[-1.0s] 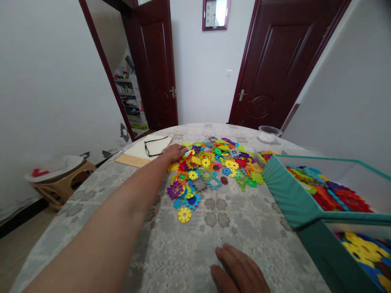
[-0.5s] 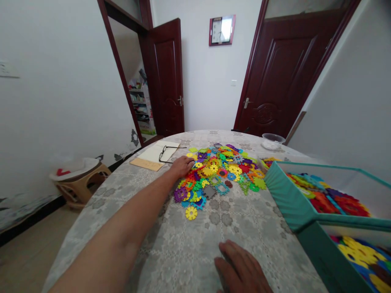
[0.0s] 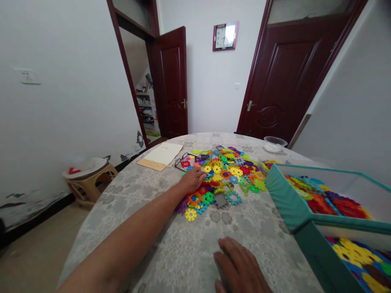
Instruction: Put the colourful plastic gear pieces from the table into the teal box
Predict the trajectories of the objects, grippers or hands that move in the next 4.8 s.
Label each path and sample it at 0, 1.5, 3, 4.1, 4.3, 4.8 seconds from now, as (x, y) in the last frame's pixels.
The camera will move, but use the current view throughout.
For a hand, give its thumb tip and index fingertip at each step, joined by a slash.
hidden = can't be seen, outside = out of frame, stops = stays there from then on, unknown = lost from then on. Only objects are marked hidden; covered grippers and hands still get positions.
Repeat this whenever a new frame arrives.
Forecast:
black-framed eyeglasses: (186, 160) (190, 160) (159, 158) stops
pile of colourful plastic gears: (219, 174) (218, 185) (218, 187) (236, 200) (239, 204) (241, 210)
red square gear piece: hidden (225, 218) (225, 218) (225, 218) (230, 221) (244, 229)
purple square window gear: (182, 206) (182, 235) stops
left hand: (206, 176)/(208, 175) (182, 177)/(184, 178) (199, 160)/(200, 163) (211, 202)/(210, 208) (215, 207)/(213, 214) (230, 289)/(223, 243)

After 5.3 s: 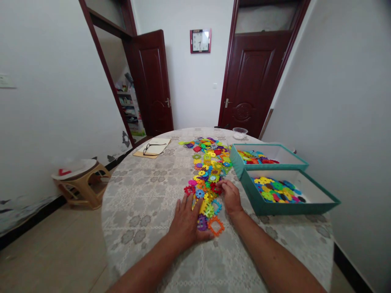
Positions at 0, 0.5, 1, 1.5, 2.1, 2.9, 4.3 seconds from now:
orange square gear frame: (216, 226) (223, 211) (224, 211) (224, 211) (224, 211) (224, 211) (220, 197)
red square gear piece: (216, 188) (221, 181) (222, 186) (221, 187) (216, 192) (220, 191) (224, 195)
purple square window gear: (202, 222) (207, 223) (214, 224) stops
left hand: (212, 239)/(203, 199) (223, 216)/(212, 192) (209, 202)/(208, 194) (205, 199)/(204, 199) (202, 199)/(205, 197) (207, 209)/(205, 204) (206, 209)/(210, 196)
right hand: (222, 185)/(218, 185) (225, 184)/(221, 185) (226, 189)/(220, 180) (221, 188)/(217, 186) (213, 190)/(214, 191) (216, 190)/(216, 191) (222, 196)/(222, 196)

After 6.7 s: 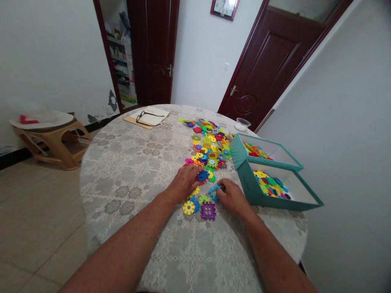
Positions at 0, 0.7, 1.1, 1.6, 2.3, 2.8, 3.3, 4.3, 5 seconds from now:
purple square window gear: (208, 211) (208, 211) (208, 211) (209, 208) (209, 191) (246, 153) (255, 148) hidden hidden
light blue square gear frame: (214, 192) (220, 180) (225, 181) (227, 181) (217, 188) (252, 151) (258, 147) hidden hidden
red-orange square gear piece: (201, 179) (205, 176) (222, 183) (224, 180) (216, 189) (249, 153) (255, 149) hidden hidden
orange and purple gear frames: hidden hidden hidden hidden hidden hidden (200, 167) (204, 177) (206, 180)
left hand: (198, 182)/(205, 171) (201, 178)/(205, 175) (210, 204)/(211, 189) (209, 216)/(212, 203) (213, 201)/(218, 180) (182, 170)/(183, 163) (185, 172)/(187, 169) (193, 180)/(190, 170) (193, 178)/(195, 176)
right hand: (220, 191)/(218, 188) (224, 182)/(224, 179) (225, 181)/(224, 174) (226, 180)/(225, 181) (213, 187)/(213, 184) (250, 152)/(248, 151) (259, 145)/(261, 142) (206, 183)/(201, 174) (209, 185)/(204, 177)

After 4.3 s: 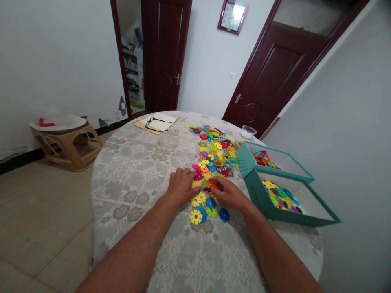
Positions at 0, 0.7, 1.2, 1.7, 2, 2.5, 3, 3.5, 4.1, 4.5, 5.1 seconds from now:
orange and purple gear frames: (212, 185) (214, 188) (225, 179) (229, 178) (226, 178) (243, 147) hidden hidden hidden hidden hidden
stack of yellow and orange square gears: (196, 185) (198, 185) (199, 186) (193, 176) (193, 177) (194, 173) (194, 170) (185, 167) (192, 170) (200, 177) (200, 175)
left hand: (200, 187)/(197, 176) (201, 185)/(202, 183) (197, 189)/(200, 180) (193, 176)/(195, 176) (189, 175)/(192, 172) (189, 170)/(190, 169) (188, 171)/(191, 170) (182, 164)/(184, 162) (191, 168)/(191, 169) (197, 174)/(197, 176) (197, 177)/(197, 178)
right hand: (213, 191)/(208, 181) (216, 194)/(212, 185) (224, 186)/(221, 179) (224, 178)/(224, 174) (222, 185)/(223, 181) (241, 152)/(244, 153) (255, 128)/(256, 129) (204, 193)/(200, 188) (197, 182)/(200, 175) (199, 184)/(202, 169) (210, 180)/(208, 176)

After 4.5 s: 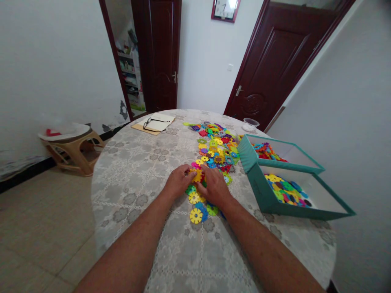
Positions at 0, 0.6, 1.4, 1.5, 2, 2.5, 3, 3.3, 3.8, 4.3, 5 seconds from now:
dark red gear frame: hidden hidden hidden hidden hidden (230, 166) (230, 166) (227, 166) (223, 168) (228, 169) (253, 123)
right hand: (199, 183)/(200, 167) (210, 178)/(207, 174) (208, 173)/(207, 176) (208, 173)/(206, 176) (212, 179)/(209, 174) (210, 173)/(209, 174) (205, 174)/(199, 174) (224, 169)/(222, 162) (225, 175)/(220, 169) (231, 165)/(228, 162) (255, 126)/(254, 121)

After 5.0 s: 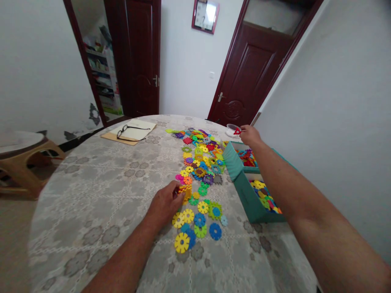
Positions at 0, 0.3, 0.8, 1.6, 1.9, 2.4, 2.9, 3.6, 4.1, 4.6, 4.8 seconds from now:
stack of yellow and orange square gears: (185, 191) (187, 192) (187, 193) (194, 198) (203, 205) (203, 205) (250, 176) (251, 159) (248, 164) stops
lime green square gear frame: (215, 211) (215, 211) (216, 211) (220, 192) (204, 199) (202, 200) (249, 173) hidden hidden hidden hidden
dark purple and grey square gears: (210, 179) (210, 179) (210, 179) (210, 179) (210, 179) (210, 179) (210, 179) (210, 179) (208, 179) (208, 196) (212, 191)
left hand: (183, 195)/(183, 193) (184, 195)/(183, 192) (185, 195)/(185, 192) (190, 199)/(191, 195) (196, 205)/(197, 201) (198, 206)/(201, 199) (186, 190)/(186, 190) (179, 188)/(181, 190) (179, 189)/(181, 190) (187, 196)/(188, 194) (189, 203)/(191, 195)
right hand: (240, 134)/(238, 130) (226, 150)/(222, 147) (219, 218)/(214, 206) (223, 196)/(218, 192) (212, 203)/(205, 200) (204, 212)/(202, 205) (247, 178)/(248, 169) (251, 156)/(251, 148) (207, 183)/(208, 174) (208, 203)/(205, 188) (210, 197)/(209, 182)

